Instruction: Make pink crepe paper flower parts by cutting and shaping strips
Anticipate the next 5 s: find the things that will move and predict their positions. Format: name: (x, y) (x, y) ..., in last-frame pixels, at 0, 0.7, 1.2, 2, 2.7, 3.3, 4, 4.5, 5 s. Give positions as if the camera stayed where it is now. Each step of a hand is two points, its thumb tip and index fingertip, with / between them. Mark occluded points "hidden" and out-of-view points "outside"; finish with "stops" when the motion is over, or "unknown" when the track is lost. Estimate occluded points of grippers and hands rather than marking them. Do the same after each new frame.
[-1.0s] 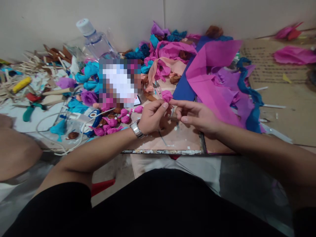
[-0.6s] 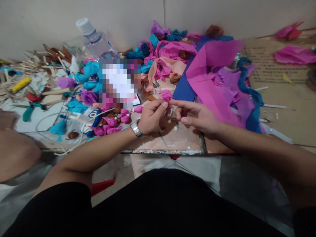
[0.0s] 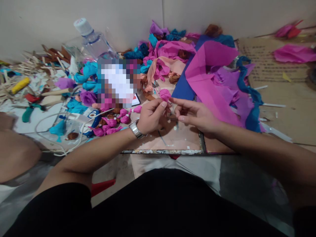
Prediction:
small pink crepe paper bud: (165, 95) (170, 98) (180, 108) (181, 108) (180, 112) (170, 96) stops
left hand: (168, 102)/(169, 108) (173, 105)/(171, 112) (177, 113)/(175, 120) (177, 112)/(173, 120) (177, 113)/(175, 124) (172, 101)/(170, 106) (171, 103)/(171, 109) (169, 104)/(170, 111) (171, 103)/(172, 107)
right hand: (177, 119)/(167, 101) (179, 112)/(181, 87) (177, 115)/(179, 84) (177, 114)/(179, 85) (176, 119)/(177, 91) (178, 111)/(173, 103) (177, 116)/(170, 103) (177, 117)/(167, 103) (176, 120)/(166, 102)

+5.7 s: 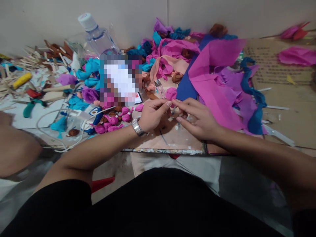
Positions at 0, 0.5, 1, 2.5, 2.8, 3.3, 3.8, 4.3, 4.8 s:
small pink crepe paper bud: (171, 94) (170, 93) (169, 92) (168, 92) (172, 94) (173, 96) (176, 99) (180, 102) (177, 97)
left hand: (174, 101)/(174, 106) (174, 101)/(174, 107) (172, 100)/(172, 106) (171, 100)/(173, 105) (174, 103)/(175, 107) (176, 105)/(174, 109) (178, 109)/(173, 107) (179, 111)/(174, 106) (175, 106)/(172, 104)
right hand: (179, 118)/(170, 100) (178, 121)/(170, 99) (175, 125)/(169, 96) (178, 115)/(178, 93) (178, 110)/(180, 104) (179, 108)/(182, 108) (179, 107)/(184, 109) (178, 108)/(183, 109) (181, 106)/(186, 106)

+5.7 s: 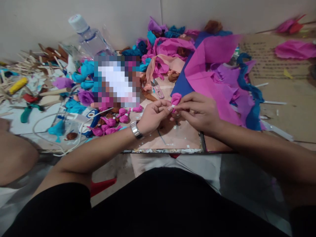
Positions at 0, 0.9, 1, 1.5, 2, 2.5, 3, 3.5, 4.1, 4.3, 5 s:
small pink crepe paper bud: (175, 99) (173, 101) (173, 101) (175, 102) (176, 105) (176, 111) (178, 113) (177, 111) (176, 115) stops
left hand: (175, 107)/(172, 107) (172, 105)/(170, 109) (172, 106)/(170, 109) (173, 106)/(171, 110) (175, 108)/(172, 114) (178, 111)/(172, 115) (179, 116)/(172, 117) (177, 110)/(173, 115) (180, 115)/(174, 121) (178, 113)/(174, 121) (179, 111)/(174, 121)

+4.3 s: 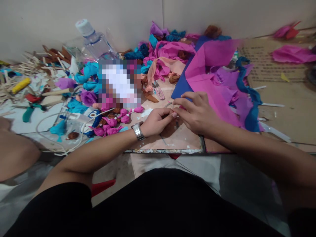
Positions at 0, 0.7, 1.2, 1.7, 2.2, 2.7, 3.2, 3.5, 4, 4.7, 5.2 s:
small pink crepe paper bud: (176, 116) (176, 115) (179, 108) stops
left hand: (179, 114)/(174, 122) (180, 112)/(175, 121) (175, 123)/(169, 120) (173, 122)/(166, 121) (174, 120)/(168, 118) (173, 117)/(168, 118) (172, 116)/(167, 118) (172, 116)/(166, 118) (174, 115)/(165, 120) (176, 116)/(169, 115) (174, 114)/(168, 118)
right hand: (177, 113)/(174, 110) (178, 114)/(169, 111) (177, 116)/(167, 112) (177, 115)/(168, 115) (177, 116)/(168, 114) (176, 115)/(171, 115) (174, 115)/(174, 114) (174, 114)/(173, 114) (180, 111)/(175, 95) (175, 113)/(174, 104) (175, 114)/(174, 105)

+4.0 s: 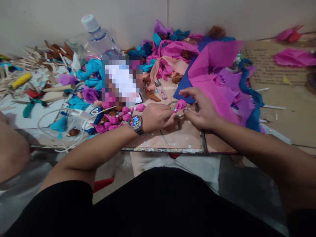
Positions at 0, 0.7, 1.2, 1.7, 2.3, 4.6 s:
small pink crepe paper bud: (180, 105) (181, 107) (180, 107) (182, 109) (184, 112) (161, 92)
left hand: (176, 115)/(167, 119) (179, 116)/(172, 114) (176, 113)/(171, 117) (174, 113)/(171, 117) (173, 115)/(173, 119) (166, 94)/(166, 107)
right hand: (183, 110)/(179, 94) (178, 113)/(177, 104) (178, 113)/(177, 105) (177, 118)/(177, 105) (176, 121)/(175, 110) (156, 101)/(150, 91)

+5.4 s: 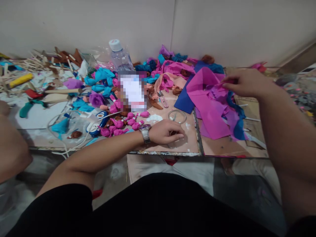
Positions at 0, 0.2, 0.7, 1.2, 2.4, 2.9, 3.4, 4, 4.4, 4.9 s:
large pink crepe paper sheet: (207, 100) (207, 100) (207, 102) (195, 115) (191, 122) (191, 126) (192, 120) (191, 121) (189, 118) (181, 118)
left hand: (184, 137)/(184, 139) (184, 136)/(183, 138) (184, 129)/(184, 130) (177, 110)/(176, 106) (183, 117)/(171, 122) (185, 123)/(171, 124) (183, 116)/(176, 118) (182, 114)/(177, 116) (173, 107)/(167, 109) (166, 99)/(159, 105)
right hand: (222, 84)/(221, 82) (226, 82)/(226, 74) (204, 97)/(201, 90) (184, 118)/(181, 110) (184, 123)/(182, 113) (181, 122)/(175, 111) (190, 115)/(188, 109) (187, 117)/(186, 112) (188, 114)/(186, 105) (190, 112)/(189, 101)

